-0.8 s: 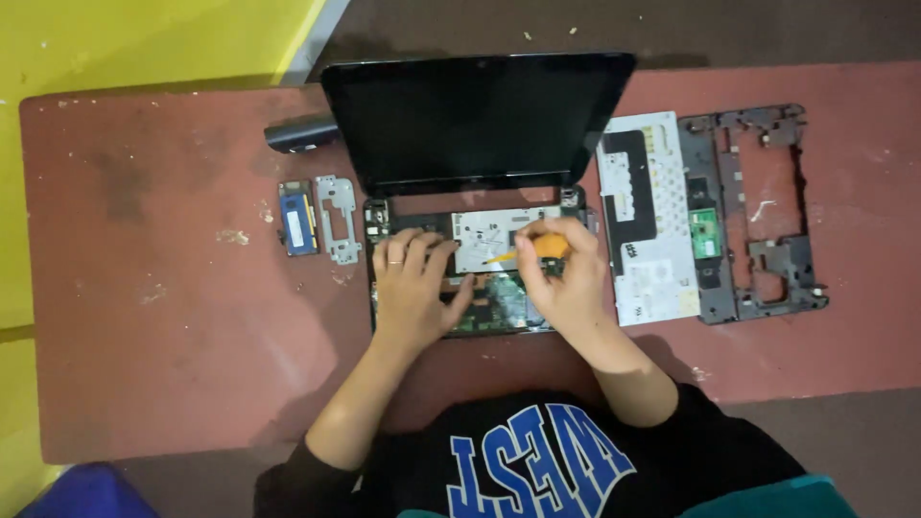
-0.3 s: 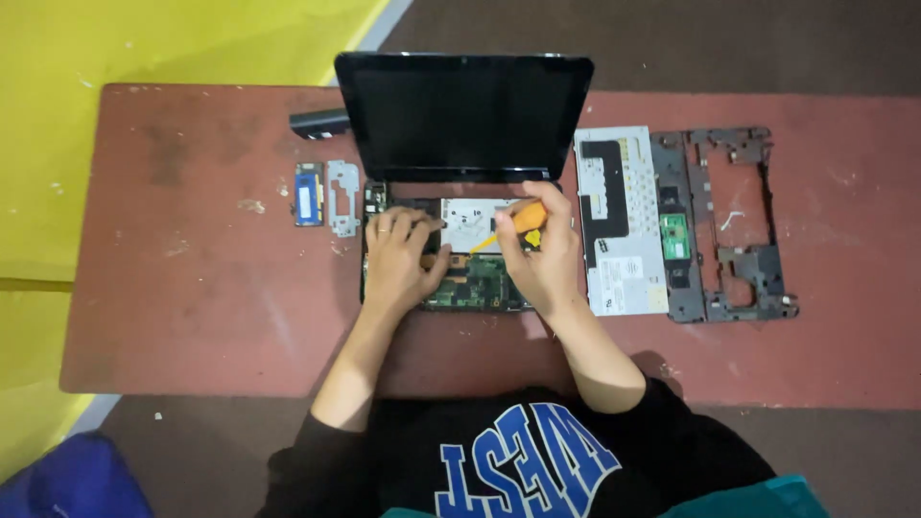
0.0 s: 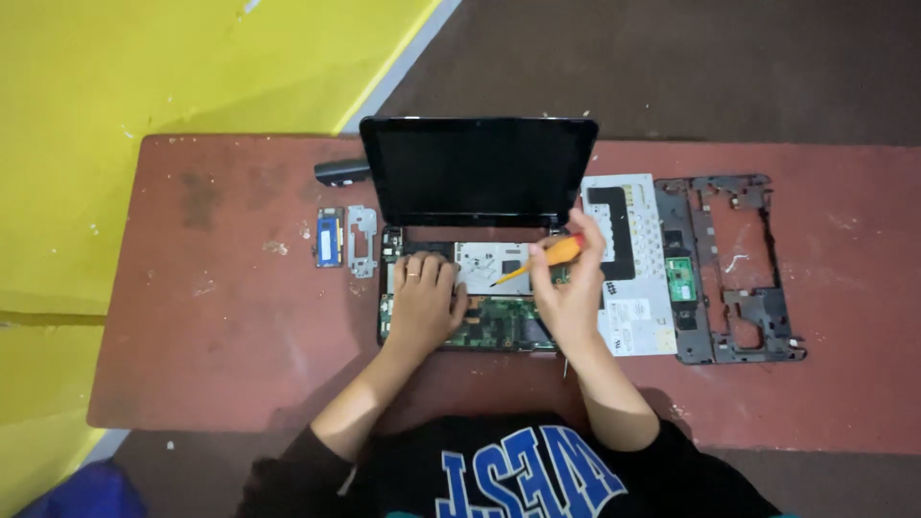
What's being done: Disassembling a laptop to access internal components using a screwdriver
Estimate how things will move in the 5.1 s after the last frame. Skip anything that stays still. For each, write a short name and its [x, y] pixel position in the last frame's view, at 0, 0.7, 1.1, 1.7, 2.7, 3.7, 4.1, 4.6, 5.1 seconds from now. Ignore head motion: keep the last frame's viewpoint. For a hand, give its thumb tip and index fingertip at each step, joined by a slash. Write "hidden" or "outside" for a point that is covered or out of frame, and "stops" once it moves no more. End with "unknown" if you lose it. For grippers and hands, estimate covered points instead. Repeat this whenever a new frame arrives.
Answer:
orange screwdriver with red cap: [544, 258] [461, 247] [438, 244] [427, 234] [409, 215] [406, 220] [414, 220] [412, 216] [597, 283]
left hand: [462, 288]/[456, 271] [467, 295]/[439, 248] [464, 288]/[436, 246] [463, 289]/[435, 247] [450, 244]/[448, 234] [453, 252]/[445, 235] [458, 253]/[445, 239] [456, 259]/[440, 236] [443, 259]/[447, 253]
right hand: [531, 250]/[569, 214] [466, 266]/[496, 271] [448, 267]/[475, 270] [435, 256]/[457, 270] [432, 232]/[425, 226] [431, 237]/[423, 231] [429, 247]/[425, 222] [434, 242]/[431, 222] [615, 286]/[636, 260]

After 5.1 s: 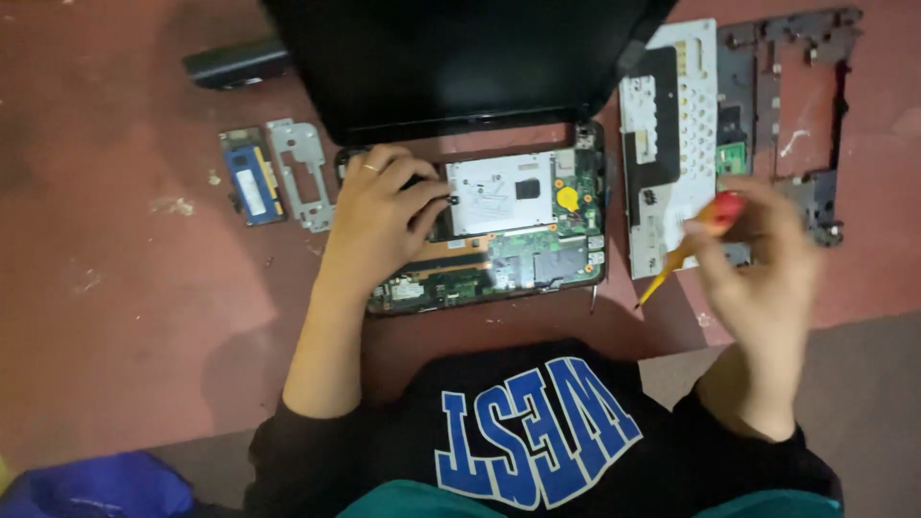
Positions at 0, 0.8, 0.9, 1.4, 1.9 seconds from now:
orange screwdriver with red cap: [692, 243] [633, 267] [630, 267] [601, 308] [601, 308]
left hand: [443, 198]/[448, 190] [436, 207]/[449, 200] [435, 206]/[450, 203] [440, 209]/[446, 205] [432, 208]/[447, 164]
right hand: [692, 224]/[725, 187] [615, 257]/[637, 220] [607, 257]/[629, 220] [579, 223]/[582, 204] [523, 193]/[539, 201]

